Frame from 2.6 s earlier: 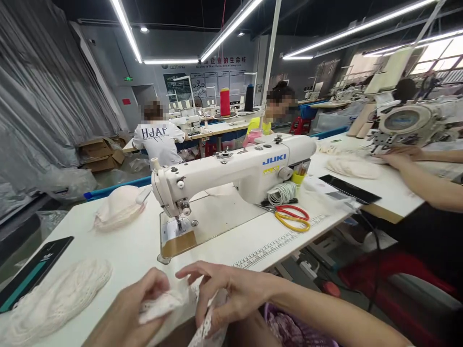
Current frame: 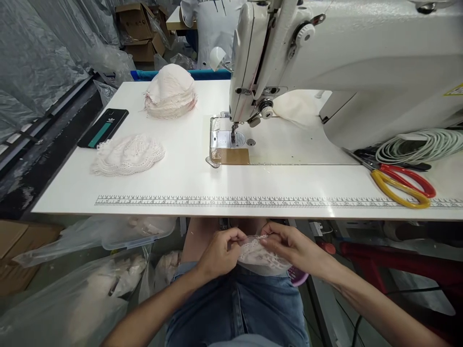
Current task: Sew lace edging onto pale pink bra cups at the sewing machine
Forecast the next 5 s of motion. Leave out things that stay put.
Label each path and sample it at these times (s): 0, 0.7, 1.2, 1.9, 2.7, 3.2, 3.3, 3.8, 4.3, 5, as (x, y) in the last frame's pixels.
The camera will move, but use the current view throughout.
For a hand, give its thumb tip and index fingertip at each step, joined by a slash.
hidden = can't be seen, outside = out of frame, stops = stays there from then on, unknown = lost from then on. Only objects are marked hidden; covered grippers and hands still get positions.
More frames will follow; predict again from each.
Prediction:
pale pink lace bra cup piece: (259, 254) (245, 261) (243, 262) (234, 265) (236, 266) (234, 265) (234, 265) (236, 260) (233, 266) (233, 260)
left hand: (238, 243)/(249, 246) (245, 248)/(241, 255) (242, 266)/(243, 259) (237, 265)/(236, 261) (230, 263)/(228, 268) (228, 271)/(226, 270) (227, 267)/(227, 270) (238, 270)/(235, 266) (230, 271)/(235, 269) (234, 267)/(232, 266)
right hand: (260, 239)/(266, 245) (258, 250)/(257, 258) (255, 262)/(253, 266) (248, 264)/(249, 262) (246, 261)/(250, 264) (245, 259)/(249, 256) (246, 259)/(250, 256) (241, 258)/(244, 256) (243, 264)/(248, 264) (246, 258)/(248, 246)

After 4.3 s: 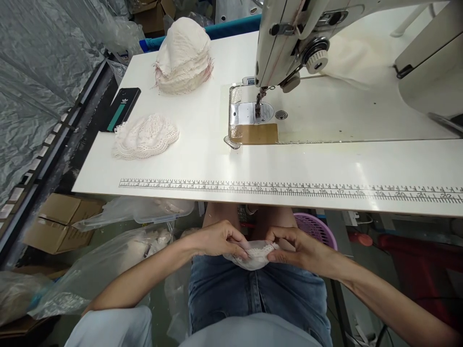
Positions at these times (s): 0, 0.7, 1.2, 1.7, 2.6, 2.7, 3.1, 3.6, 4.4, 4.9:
pale pink lace bra cup piece: (253, 254) (254, 249) (250, 248) (251, 256) (250, 260) (251, 261) (251, 261) (255, 260) (248, 262) (248, 265)
left hand: (251, 260)/(255, 258) (254, 256)/(252, 254) (254, 253)/(249, 253) (251, 256)/(253, 257) (245, 259)/(247, 261) (244, 263)/(248, 261) (240, 268)/(244, 262) (253, 264)/(252, 261) (236, 262)/(240, 261) (244, 276)/(248, 267)
right hand: (266, 255)/(271, 254) (269, 249)/(271, 236) (264, 246)/(266, 250) (263, 245)/(272, 252) (260, 256)/(264, 258) (261, 254)/(265, 256) (264, 256)/(270, 256) (262, 255)/(267, 258) (265, 255)/(268, 257) (252, 266)/(258, 268)

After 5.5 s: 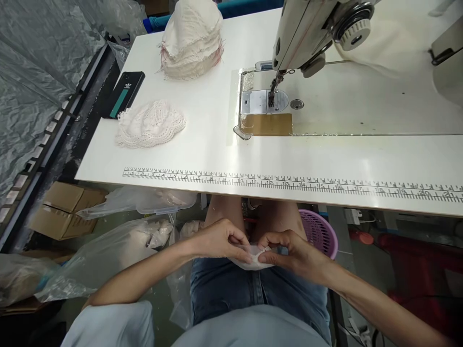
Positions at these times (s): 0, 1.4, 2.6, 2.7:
pale pink lace bra cup piece: (253, 257) (261, 257) stops
left hand: (255, 265)/(254, 258) (264, 260)/(260, 256) (270, 259)/(265, 251) (272, 258)/(265, 252)
right hand: (257, 256)/(260, 260) (263, 260)/(265, 256) (266, 251)/(269, 257) (265, 250)/(267, 257)

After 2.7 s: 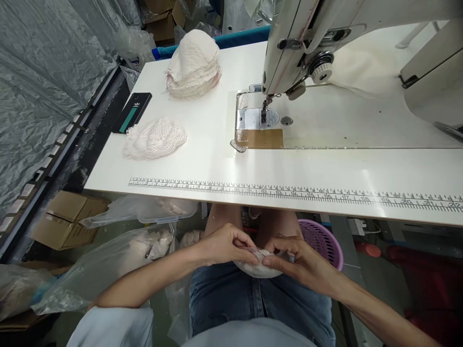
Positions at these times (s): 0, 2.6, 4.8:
pale pink lace bra cup piece: (260, 264) (274, 260) (268, 261)
red and yellow handled scissors: (452, 132) (437, 282) hidden
left hand: (268, 265)/(262, 260) (287, 258)/(280, 251) (285, 258)/(277, 254)
right hand: (261, 258)/(264, 266) (374, 291)/(369, 248) unknown

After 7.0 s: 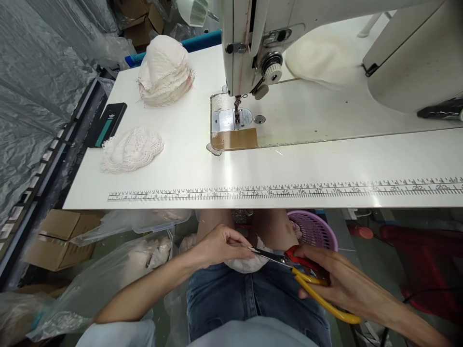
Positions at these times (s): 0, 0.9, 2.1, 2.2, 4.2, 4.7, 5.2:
pale pink lace bra cup piece: (250, 260) (246, 260) (246, 261) (246, 261) hidden (274, 278) (261, 275)
red and yellow handled scissors: (304, 274) (298, 268) (293, 266) (293, 267) (461, 137) (461, 149) (461, 149)
right hand: (296, 283)/(286, 260) (289, 281)/(291, 265) (285, 276)/(286, 261) (285, 277)/(285, 261) outside (267, 279)/(272, 265) (271, 280)/(277, 275)

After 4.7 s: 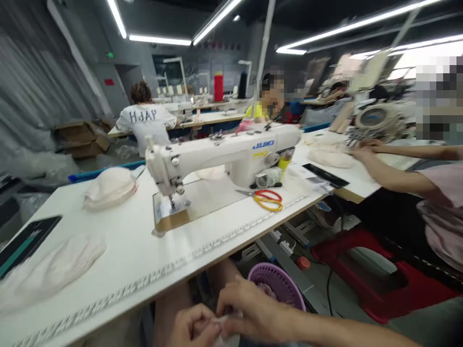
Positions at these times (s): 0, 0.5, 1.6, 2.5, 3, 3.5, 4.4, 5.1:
pale pink lace bra cup piece: (226, 333) (215, 337) (213, 340) (216, 323) (220, 326) (217, 328) (213, 332) (213, 330)
red and yellow handled scissors: (265, 200) (265, 200) (265, 200) (265, 200) (261, 199) (264, 248) (253, 307) (253, 305)
left hand: (225, 321)/(219, 335) (218, 340)/(217, 335) (218, 328)/(217, 331) (220, 314)/(220, 314) (222, 319)/(224, 318) (219, 322)/(221, 321) (217, 321)/(219, 320) (217, 315)/(218, 317)
right hand: (220, 337)/(222, 318) (220, 330)/(227, 327) (214, 323)/(220, 326) (247, 262)/(244, 261) (269, 205)/(271, 198) (271, 252)/(268, 236) (262, 317)/(250, 302) (260, 318)/(250, 299)

